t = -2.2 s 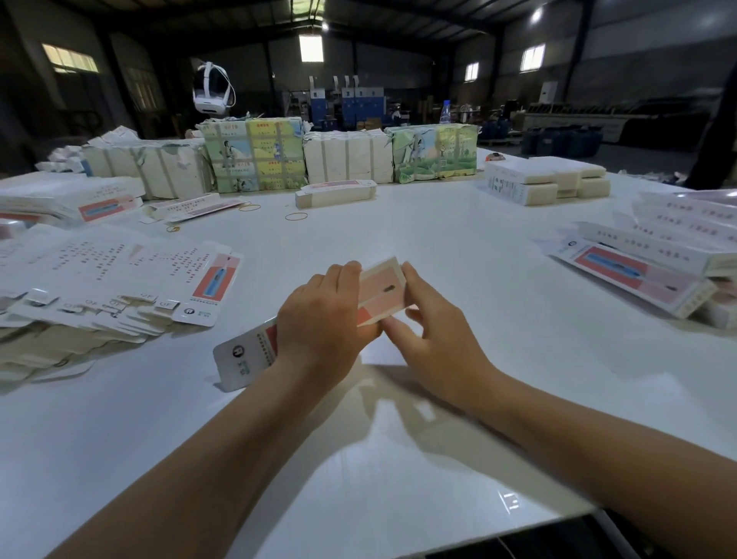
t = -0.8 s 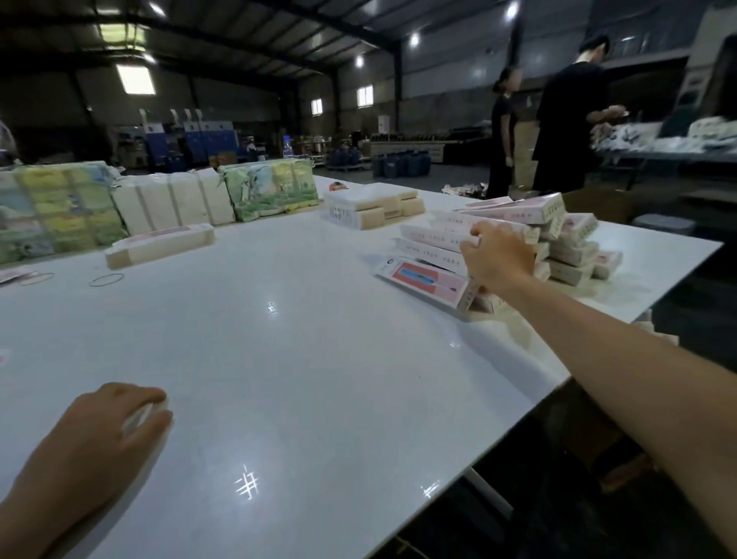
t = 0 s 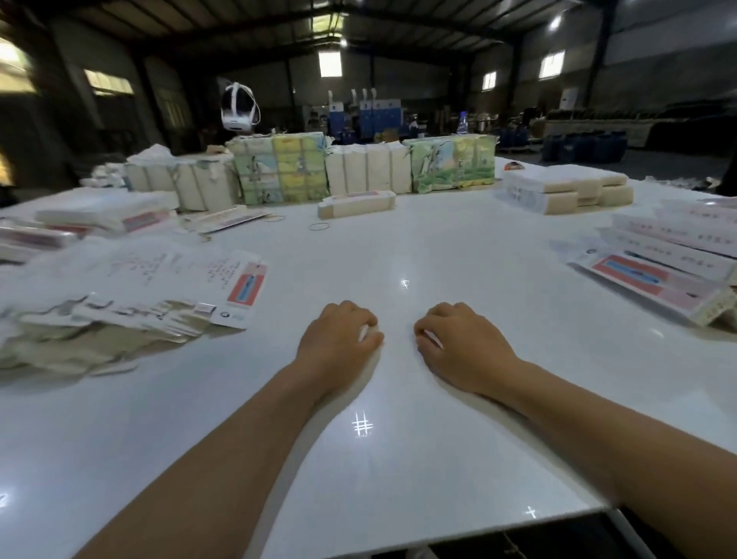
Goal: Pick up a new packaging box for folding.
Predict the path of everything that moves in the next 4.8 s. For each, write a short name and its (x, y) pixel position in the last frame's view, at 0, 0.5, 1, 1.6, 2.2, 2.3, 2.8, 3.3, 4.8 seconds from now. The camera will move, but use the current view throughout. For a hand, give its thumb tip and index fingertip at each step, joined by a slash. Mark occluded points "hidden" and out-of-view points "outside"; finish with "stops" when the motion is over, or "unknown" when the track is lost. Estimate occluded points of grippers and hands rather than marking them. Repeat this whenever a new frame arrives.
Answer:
white and pink packaging box: (230, 286) (229, 288) (232, 283) (378, 341) (377, 321) (374, 319) (373, 331) (367, 316) (366, 336)
left hand: (378, 326)/(377, 320) (261, 300)/(202, 291) (224, 269)/(201, 245) (363, 327)/(358, 305) (424, 324)/(383, 266) (419, 329)/(378, 271) (413, 337)/(390, 287) (405, 318)/(378, 290) (422, 337)/(393, 302)
right hand: (420, 330)/(419, 333) (417, 328)/(411, 328) (418, 328)/(410, 327) (469, 302)/(470, 272) (435, 301)/(433, 271) (432, 306)/(426, 280) (425, 323)/(416, 314) (449, 289)/(449, 290) (441, 292)/(439, 277)

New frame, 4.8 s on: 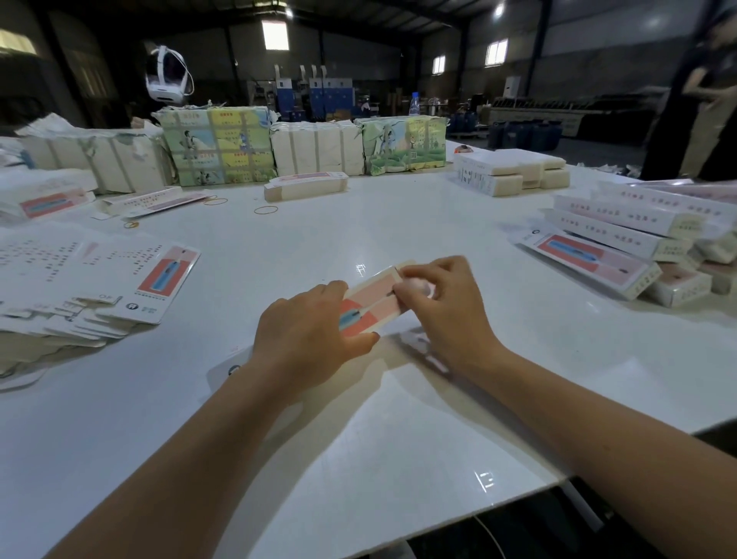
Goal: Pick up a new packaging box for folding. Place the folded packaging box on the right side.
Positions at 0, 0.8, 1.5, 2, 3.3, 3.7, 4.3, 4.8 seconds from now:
white and pink packaging box: (317, 328) (315, 325) (317, 325) (321, 326) (304, 338) (379, 253) (680, 194) (662, 202)
left hand: (378, 325)/(348, 289) (378, 318)/(346, 271) (381, 322)/(350, 269) (389, 317)/(357, 256) (366, 338)/(345, 303) (338, 310)/(323, 263) (345, 328)/(338, 321) (348, 320)/(349, 306)
right hand: (397, 277)/(395, 261) (397, 275)/(383, 262) (407, 287)/(390, 265) (416, 273)/(396, 286) (358, 323)/(380, 237) (406, 273)/(423, 217) (691, 202)/(695, 194) (396, 308)/(396, 314)

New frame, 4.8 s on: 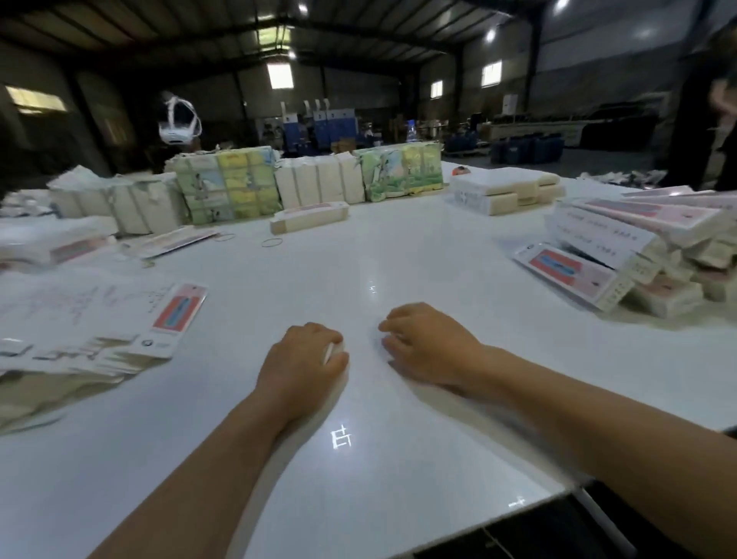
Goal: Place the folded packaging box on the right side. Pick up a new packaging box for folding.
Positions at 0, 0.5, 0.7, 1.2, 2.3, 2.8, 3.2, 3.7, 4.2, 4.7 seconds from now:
white and pink packaging box: (155, 317) (155, 317) (144, 321) (119, 312) (298, 306) (322, 343) (306, 347) (308, 348) (301, 353) (297, 351)
left hand: (341, 346)/(343, 333) (224, 297)/(209, 294) (187, 331)/(117, 322) (121, 311)/(87, 301) (260, 296)/(269, 296) (360, 364)/(331, 302) (365, 341)/(323, 290) (367, 351)/(331, 295) (361, 351)/(335, 314) (361, 337)/(331, 307)
right hand: (385, 333)/(387, 338) (383, 340)/(371, 332) (383, 341)/(372, 335) (383, 342)/(372, 334) (407, 286)/(399, 285) (403, 308)/(400, 305) (381, 311)/(370, 282) (378, 334)/(371, 325) (372, 335)/(377, 339) (390, 309)/(381, 299)

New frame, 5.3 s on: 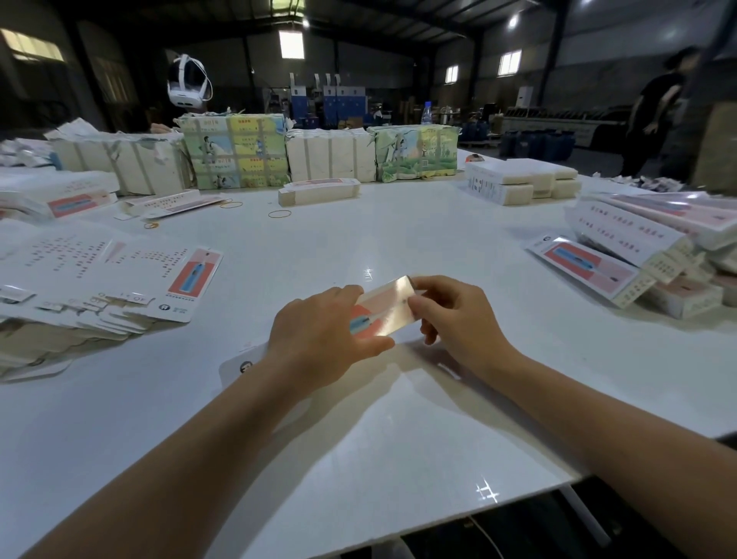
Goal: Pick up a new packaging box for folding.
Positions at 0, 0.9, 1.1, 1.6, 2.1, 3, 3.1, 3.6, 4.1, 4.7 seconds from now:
white and pink packaging box: (322, 335) (341, 331) (338, 335) (333, 330) (329, 333) (321, 327) (316, 325) (421, 228) (711, 194) (694, 191)
left hand: (394, 333)/(362, 284) (405, 324)/(376, 290) (406, 326)/(372, 292) (400, 325)/(369, 278) (398, 334)/(365, 284) (386, 317)/(354, 282) (378, 319)/(352, 281) (338, 301)/(312, 268) (337, 332)/(328, 313) (344, 318)/(340, 305)
right hand: (414, 298)/(401, 280) (414, 286)/(409, 280) (417, 289)/(406, 297) (423, 284)/(402, 274) (426, 301)/(398, 290) (407, 293)/(393, 287) (393, 308)/(391, 273) (447, 256)/(455, 211) (732, 203)/outside (406, 293)/(400, 295)

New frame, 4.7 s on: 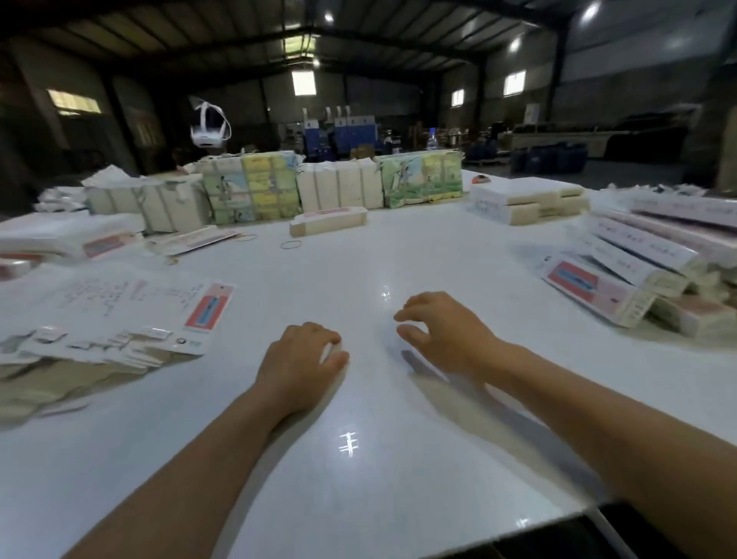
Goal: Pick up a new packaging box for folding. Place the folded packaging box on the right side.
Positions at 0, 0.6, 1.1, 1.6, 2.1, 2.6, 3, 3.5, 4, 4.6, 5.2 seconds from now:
white and pink packaging box: (187, 315) (170, 313) (183, 308) (298, 295) (332, 343) (308, 352) (320, 351) (298, 355) (289, 359) (302, 366) (297, 362)
left hand: (342, 347)/(339, 334) (223, 325)/(206, 318) (207, 319)/(207, 314) (310, 313)/(314, 270) (384, 353)/(344, 289) (381, 354)/(342, 294) (380, 367)/(348, 302) (364, 353)/(343, 315) (363, 354)/(342, 329) (366, 366)/(350, 325) (369, 354)/(354, 295)
right hand: (399, 320)/(396, 322) (381, 341)/(370, 334) (381, 343)/(369, 334) (418, 282)/(406, 302) (418, 308)/(426, 270) (404, 315)/(390, 301) (398, 327)/(394, 327) (391, 333)/(390, 310) (404, 316)/(390, 307) (400, 323)/(385, 313) (389, 323)/(379, 308)

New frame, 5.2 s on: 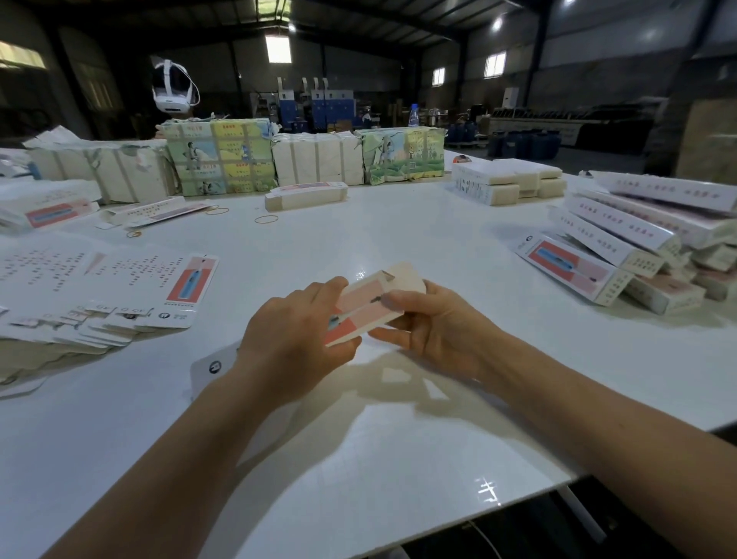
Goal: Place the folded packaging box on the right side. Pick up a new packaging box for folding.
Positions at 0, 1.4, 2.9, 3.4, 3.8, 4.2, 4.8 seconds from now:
white and pink packaging box: (302, 333) (303, 338) (290, 351) (652, 95) outside outside hidden
left hand: (361, 331)/(346, 270) (366, 347)/(340, 286) (366, 359)/(342, 314) unknown
right hand: (383, 299)/(372, 284) (400, 298)/(373, 270) (358, 356)/(348, 290) (676, 122)/(685, 106) outside (461, 222)/(449, 223) (368, 320)/(357, 315)

